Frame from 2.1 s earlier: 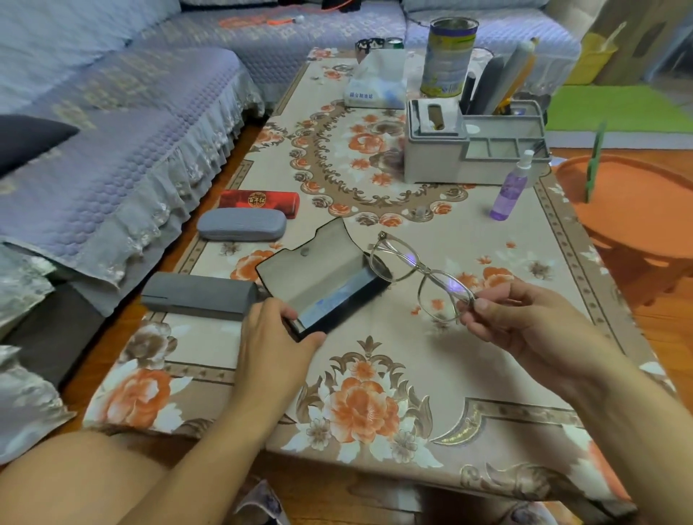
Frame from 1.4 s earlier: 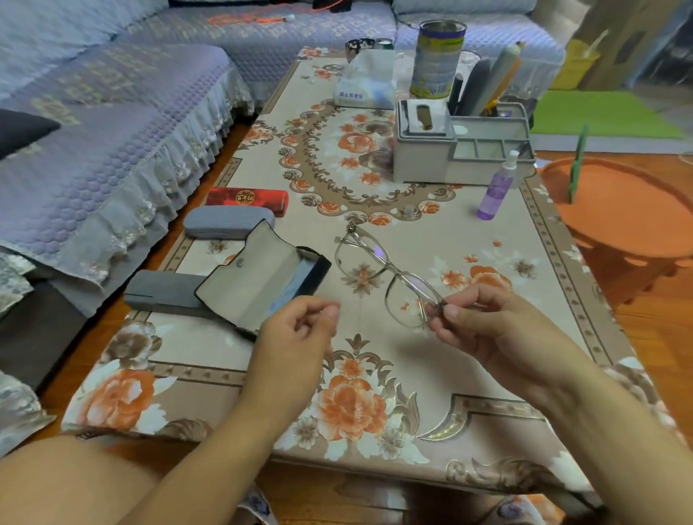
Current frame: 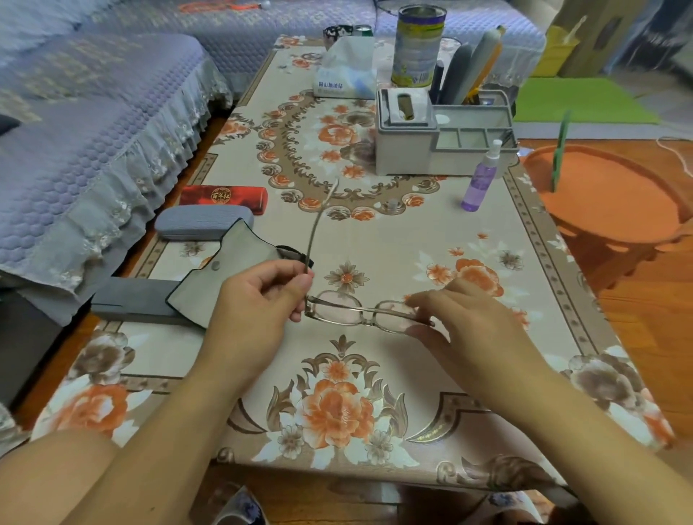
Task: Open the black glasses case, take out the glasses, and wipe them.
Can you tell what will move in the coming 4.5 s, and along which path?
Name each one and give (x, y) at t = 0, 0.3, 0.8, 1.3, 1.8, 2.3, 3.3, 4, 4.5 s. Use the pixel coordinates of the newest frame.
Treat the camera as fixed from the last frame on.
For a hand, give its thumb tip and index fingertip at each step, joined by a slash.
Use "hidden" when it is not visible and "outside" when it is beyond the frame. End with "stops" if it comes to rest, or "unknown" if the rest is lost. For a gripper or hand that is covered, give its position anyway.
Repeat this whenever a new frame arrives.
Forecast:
black glasses case: (230, 271) (230, 271) (230, 271) (230, 271) (213, 300) (215, 304) (224, 281) stops
clear-framed eyeglasses: (367, 314) (417, 322) (446, 340) (444, 306) (382, 306) stops
light blue cleaning cloth: (269, 293) (269, 293) (269, 293) (269, 293) (249, 321) (231, 247) (249, 315) (267, 334) (298, 331)
left hand: (304, 279)/(310, 274) (337, 302)/(341, 303) (378, 316)/(384, 317) (233, 271)/(249, 272) (178, 288)/(179, 292) (158, 304)/(154, 309) (239, 283)/(256, 289) (254, 280)/(259, 282) (296, 304)/(307, 313)
right hand: (413, 330)/(413, 311) (459, 273)/(459, 277) (482, 275)/(488, 293) (464, 237)/(459, 239) (259, 295)/(251, 300) (256, 222)/(251, 238) (289, 292)/(285, 286) (305, 301)/(288, 309) (277, 332)/(311, 340)

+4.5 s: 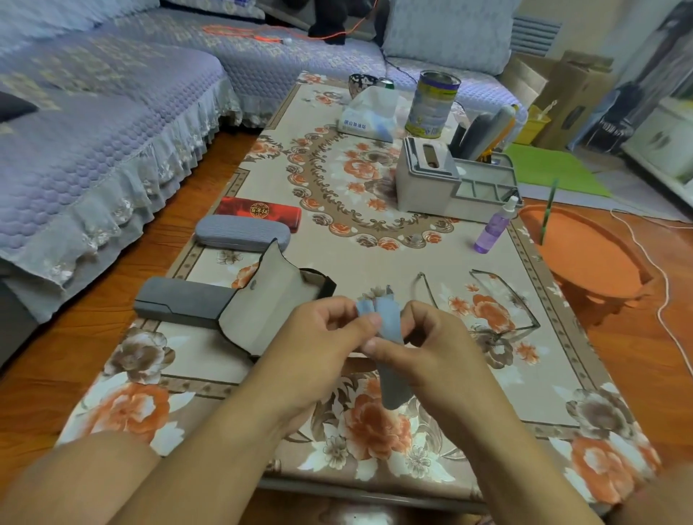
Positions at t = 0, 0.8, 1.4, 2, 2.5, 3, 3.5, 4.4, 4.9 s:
clear-framed eyeglasses: (500, 330) (500, 330) (490, 280) (522, 331) (459, 275) (439, 273) (527, 294) (574, 283) (567, 272)
light blue cleaning cloth: (388, 341) (263, 317) stops
purple spray bottle: (495, 227) (495, 227) (495, 227) (495, 227) (495, 227) (503, 225) (509, 384) (504, 370) (556, 340)
left hand: (374, 318)/(381, 327) (228, 326)/(261, 320) (393, 332)/(415, 332) (397, 323)/(412, 321) (354, 287)/(361, 274) (346, 282)/(353, 269) (376, 301)/(382, 286) (402, 315)/(405, 305) (385, 297)/(384, 285)
right hand: (360, 342)/(392, 350) (355, 329)/(331, 320) (465, 297)/(466, 307) (533, 295)/(506, 309) (505, 269)/(500, 275) (510, 213)/(506, 206) (510, 291)/(521, 366) (507, 303)/(488, 373) (580, 273)/(537, 338)

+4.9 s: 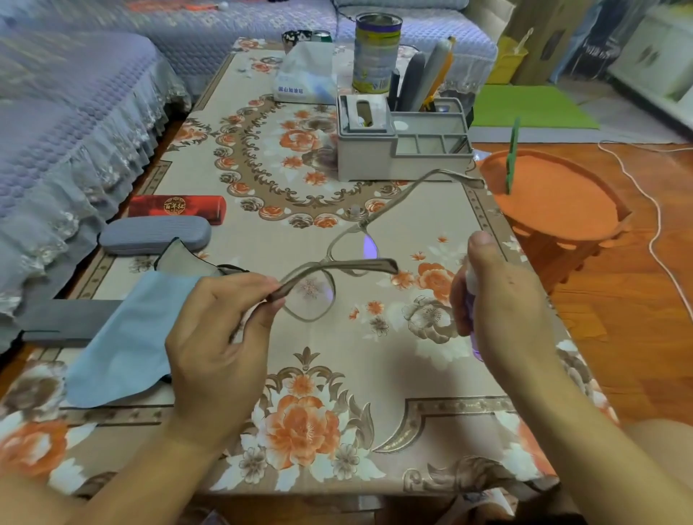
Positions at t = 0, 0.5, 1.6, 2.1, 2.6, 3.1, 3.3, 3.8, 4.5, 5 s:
clear-framed eyeglasses: (328, 265) (436, 233) (647, 186) (610, 164) (619, 126) (629, 198) (615, 199) (605, 196) (375, 319) (337, 316)
purple spray bottle: (473, 314) (589, 317) outside outside outside outside outside outside (487, 206) (416, 183)
left hand: (268, 293)/(265, 280) (366, 240)/(365, 226) (568, 158)/(569, 146) (537, 140)/(532, 129) (528, 163)/(534, 159) (541, 212)/(543, 213) (534, 213)/(532, 213) (519, 210)/(525, 210) (312, 326)/(316, 314) (273, 321)/(276, 310)
right hand: (485, 234)/(456, 314) (597, 214)/(538, 301) outside outside outside outside/(664, 324) outside outside (472, 211)/(479, 199) (405, 195)/(412, 181)

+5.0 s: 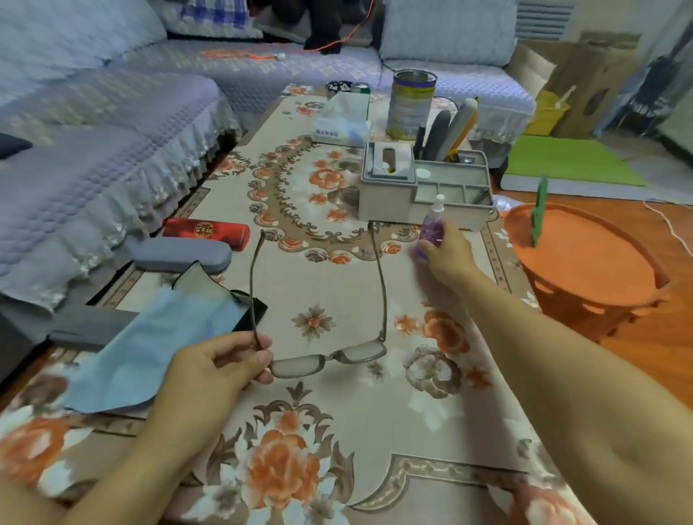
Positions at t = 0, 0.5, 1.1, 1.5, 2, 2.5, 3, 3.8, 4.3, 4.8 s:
clear-framed eyeglasses: (329, 356) (172, 360) (83, 430) (104, 448) (362, 458) (499, 478) outside (555, 510) (529, 520) outside
light blue cleaning cloth: (149, 346) (149, 346) (156, 354) (145, 344) (442, 355) (529, 441) (481, 452) (497, 420) (533, 385) (515, 445)
left hand: (267, 353)/(271, 343) (83, 351)/(82, 333) outside (16, 399)/(30, 372) (298, 380)/(306, 365) (436, 394)/(452, 379) (465, 408)/(482, 409) (490, 373)/(460, 395) (497, 367)/(448, 391) (520, 382)/(467, 378)
right hand: (419, 241)/(427, 228) (324, 310)/(316, 309) (184, 295)/(162, 284) (170, 281)/(170, 281) (423, 286)/(431, 305) (514, 397)/(499, 405) (448, 437)/(445, 405) (465, 401)/(459, 380) (509, 348)/(492, 348) (506, 433)/(457, 427)

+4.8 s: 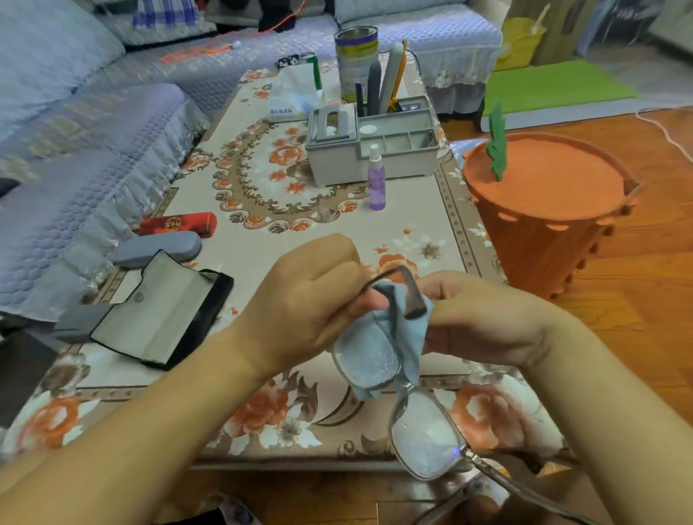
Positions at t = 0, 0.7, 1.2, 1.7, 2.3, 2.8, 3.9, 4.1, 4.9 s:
clear-framed eyeglasses: (402, 388) (420, 399) (404, 351) (375, 352) (386, 341) (386, 320) (393, 301) (402, 312) (342, 304)
light blue cleaning cloth: (398, 330) (383, 359) (388, 296) (376, 294) (387, 289) (389, 280) (402, 278) (410, 278) (457, 249)
left hand: (378, 273)/(352, 284) (405, 265)/(365, 285) (332, 309)/(350, 328) (364, 312)/(411, 329) (382, 346)/(419, 358) (374, 322)/(414, 341) (374, 301)/(423, 323) (389, 310)/(429, 334) (318, 309)/(369, 330)
right hand: (395, 324)/(374, 335) (366, 345)/(353, 324) (396, 296)/(373, 276) (377, 295)/(361, 274) (379, 296)/(363, 260) (384, 290)/(373, 251) (402, 298)/(374, 272) (388, 282)/(382, 265) (455, 238)/(443, 249)

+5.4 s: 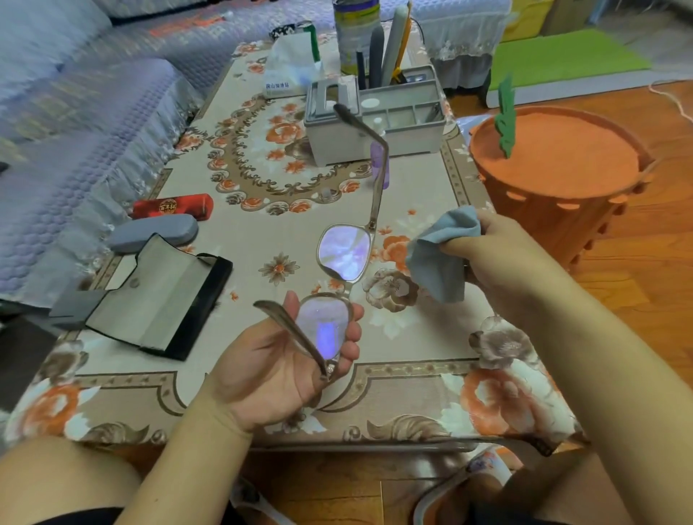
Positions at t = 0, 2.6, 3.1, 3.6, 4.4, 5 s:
clear-framed eyeglasses: (345, 288) hidden hidden (321, 282) (335, 271) (312, 259)
light blue cleaning cloth: (440, 254) hidden hidden (447, 243) (447, 236) (446, 273)

